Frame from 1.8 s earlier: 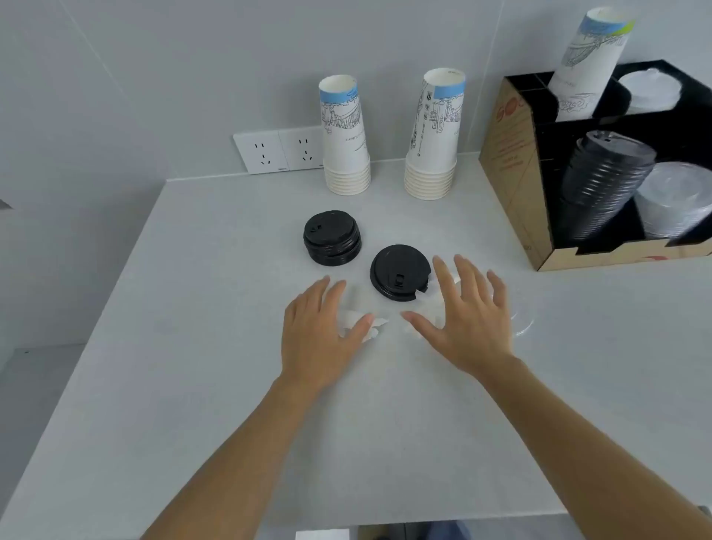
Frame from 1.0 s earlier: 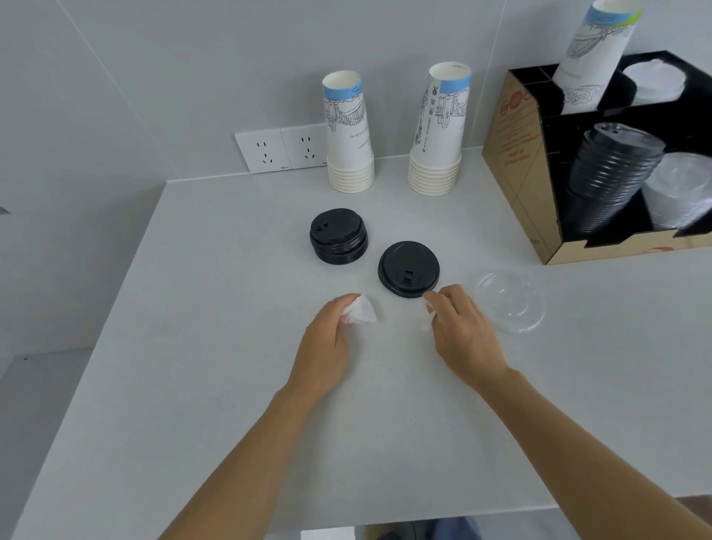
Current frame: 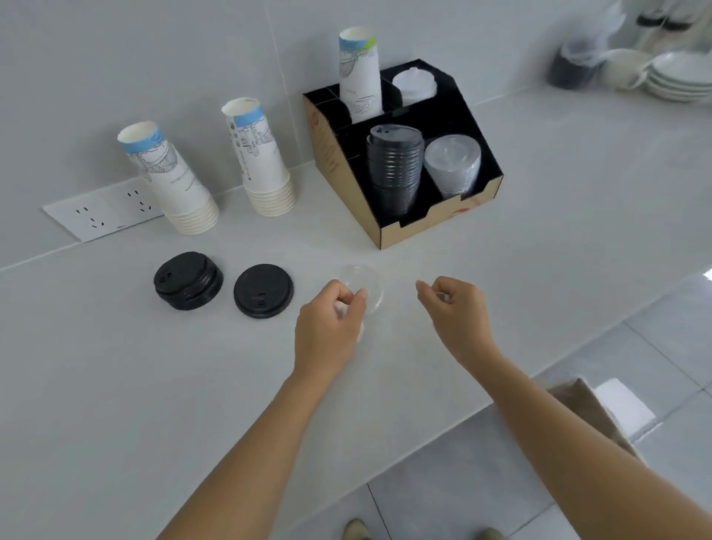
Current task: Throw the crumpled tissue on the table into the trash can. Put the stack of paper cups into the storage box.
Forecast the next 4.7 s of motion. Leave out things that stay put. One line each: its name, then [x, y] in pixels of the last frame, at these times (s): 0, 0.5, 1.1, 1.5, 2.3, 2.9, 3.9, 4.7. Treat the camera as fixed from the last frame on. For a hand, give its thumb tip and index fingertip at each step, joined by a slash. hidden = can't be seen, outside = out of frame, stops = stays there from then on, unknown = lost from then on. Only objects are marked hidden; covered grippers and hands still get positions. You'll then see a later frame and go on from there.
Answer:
crumpled white tissue: [345, 311] [600, 311] [662, 385] [581, 418] hidden hidden hidden hidden
crumpled white tissue: [442, 296] [698, 319] outside hidden hidden hidden hidden hidden
left hand: [361, 289]/[349, 314] [614, 294]/[608, 318] [681, 378]/[670, 392] [594, 418]/[582, 422] [651, 433]/[637, 395] outside [587, 194]/[525, 128] [159, 169]/[98, 111]
right hand: [420, 283]/[440, 309] [661, 298]/[685, 332] outside [602, 449]/[619, 462] [659, 441]/[686, 425] outside [676, 193]/outside [210, 138]/[239, 37]

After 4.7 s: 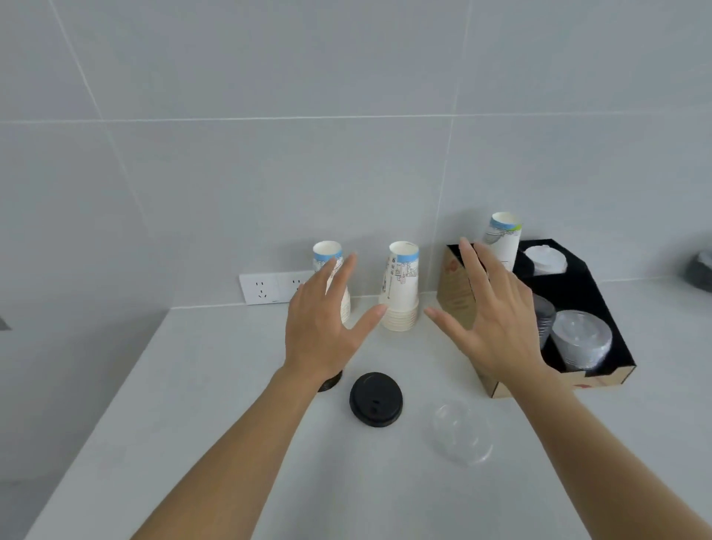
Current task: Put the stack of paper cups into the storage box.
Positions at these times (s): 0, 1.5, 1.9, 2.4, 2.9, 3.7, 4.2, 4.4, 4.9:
stack of paper cups: [400, 286] [403, 280] [405, 282] [402, 261] [372, 149] [334, 248] [332, 264] stops
stack of paper cups: [330, 273] [330, 273] [330, 273] [330, 273] [330, 273] [330, 273] [330, 273] [330, 273] [337, 304]
left hand: [380, 302]/[350, 253] [412, 318]/[388, 272] [416, 315]/[388, 276] [412, 292]/[399, 252] [382, 199]/[358, 146] [348, 278]/[326, 240] [310, 289]/[314, 279] [299, 268]/[314, 274] [311, 276]/[332, 274]
right hand: [429, 297]/[462, 238] [391, 300]/[427, 265] [386, 302]/[415, 277] [382, 286]/[408, 254] [347, 183]/[382, 140] [318, 273]/[338, 235] [356, 282]/[344, 265] [354, 271]/[349, 274] [354, 277]/[335, 276]

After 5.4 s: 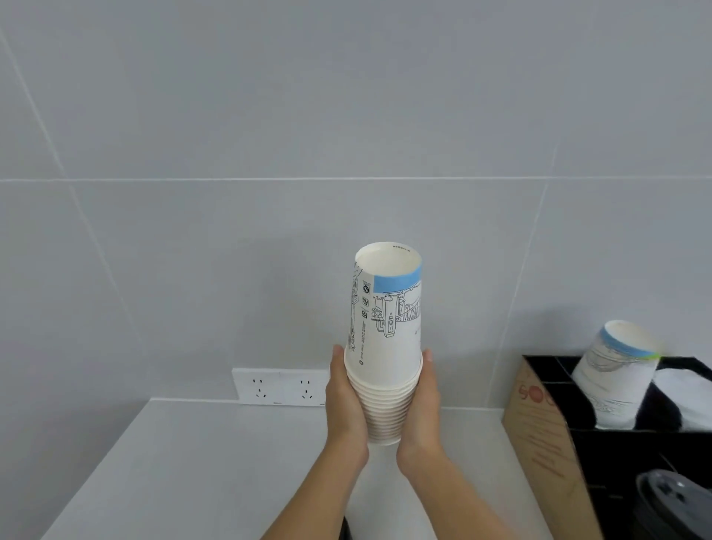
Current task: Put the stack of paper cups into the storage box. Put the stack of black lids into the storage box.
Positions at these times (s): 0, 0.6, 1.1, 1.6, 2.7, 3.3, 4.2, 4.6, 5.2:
stack of paper cups: [385, 324] [563, 228] [693, 174] [631, 249] [608, 312] [613, 334] stops
stack of paper cups: [384, 425] [568, 389] [698, 314] [648, 355] [619, 407] [619, 394] stops
stack of black lids: [346, 530] [346, 530] [346, 530] [346, 530] [346, 530] [346, 530] [346, 530] outside [341, 513]
left hand: [344, 344]/[379, 343] [505, 264]/[553, 267] [648, 212]/[671, 221] [619, 267]/[618, 279] [581, 331]/[574, 342] [509, 444]/[447, 356] outside/[282, 506] outside/[301, 511] outside/[324, 483]
right hand: [418, 350]/[383, 344] [636, 276]/[559, 273] outside/[674, 228] [697, 282]/[631, 286] [662, 336]/[651, 358] [595, 421]/[592, 336] outside/[322, 493] outside/[305, 508] outside/[336, 473]

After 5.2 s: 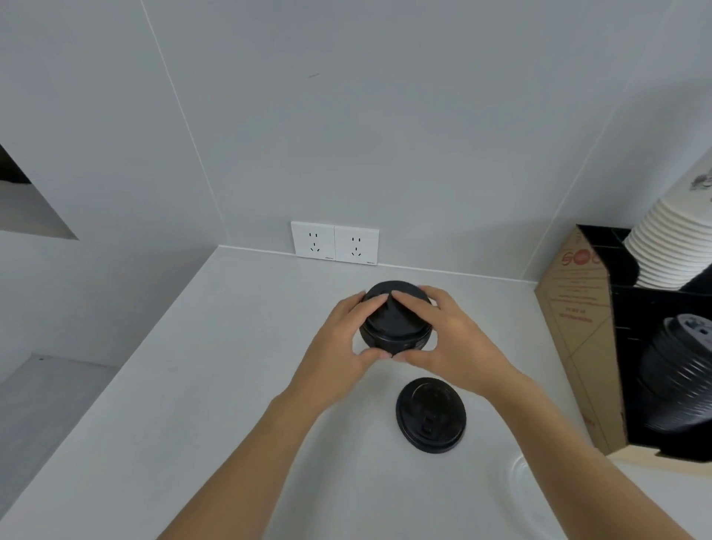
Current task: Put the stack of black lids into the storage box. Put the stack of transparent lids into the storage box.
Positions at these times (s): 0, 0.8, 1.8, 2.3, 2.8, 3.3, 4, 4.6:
stack of black lids: [396, 316] [432, 404] [435, 407] [560, 283] outside outside outside outside
black cup lid: [431, 414] [431, 414] [433, 446] [549, 331] hidden hidden hidden hidden
left hand: [386, 349]/[384, 292] [429, 440]/[424, 381] [433, 401]/[414, 382] [565, 269]/[539, 240] outside outside outside/[692, 291] [654, 432]/[591, 350]
right hand: [394, 353]/[393, 288] [430, 450]/[430, 380] [433, 401]/[447, 377] [574, 264]/[591, 239] outside outside outside [681, 459]/outside

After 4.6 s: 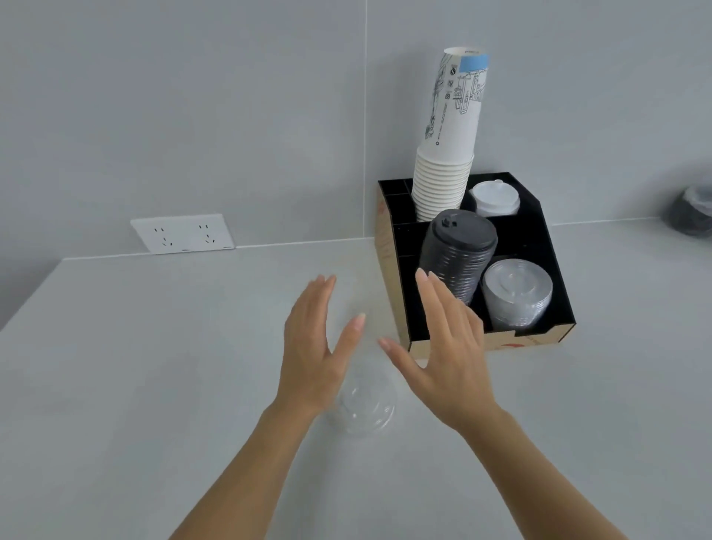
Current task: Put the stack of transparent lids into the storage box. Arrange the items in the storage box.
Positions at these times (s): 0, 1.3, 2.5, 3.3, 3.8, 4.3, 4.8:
transparent plastic lids: [363, 401] [386, 374] [510, 281] [519, 281] stops
left hand: [359, 315]/[336, 270] [394, 416]/[363, 349] [548, 298]/[506, 272] [572, 283]/[535, 249] [580, 135]/[578, 115] [468, 117]/[429, 110] [448, 125]/[431, 125]
right hand: [380, 330]/[417, 269] [376, 392]/[392, 349] [539, 274]/[521, 256] [522, 269]/[515, 251] [556, 151]/[542, 118] [479, 118]/[477, 99] [456, 123]/[455, 96]

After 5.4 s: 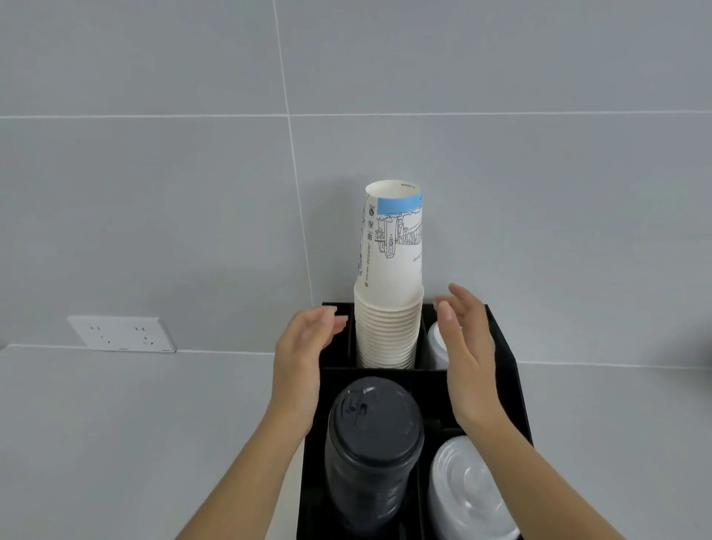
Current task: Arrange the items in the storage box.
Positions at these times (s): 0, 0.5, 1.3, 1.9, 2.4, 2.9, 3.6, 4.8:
stack of black lids: [375, 424] [378, 421] [360, 419] [361, 418] [362, 418] [364, 426] stops
transparent plastic lids: [469, 479] [469, 479] [469, 479] [469, 479] [469, 479] [469, 479] [469, 479] [484, 478]
left hand: [338, 311]/[342, 311] [344, 380]/[372, 380] [321, 385]/[359, 389] [324, 384]/[355, 385] [332, 385]/[352, 384] [323, 379]/[362, 387] [285, 360]/[303, 328] [520, 499]/[471, 427]
right hand: [442, 304]/[444, 279] [408, 393]/[374, 391] [391, 394]/[371, 377] [393, 391]/[363, 394] [394, 392]/[366, 399] [398, 384]/[361, 393] [485, 370]/[464, 328] [487, 457]/[475, 416]

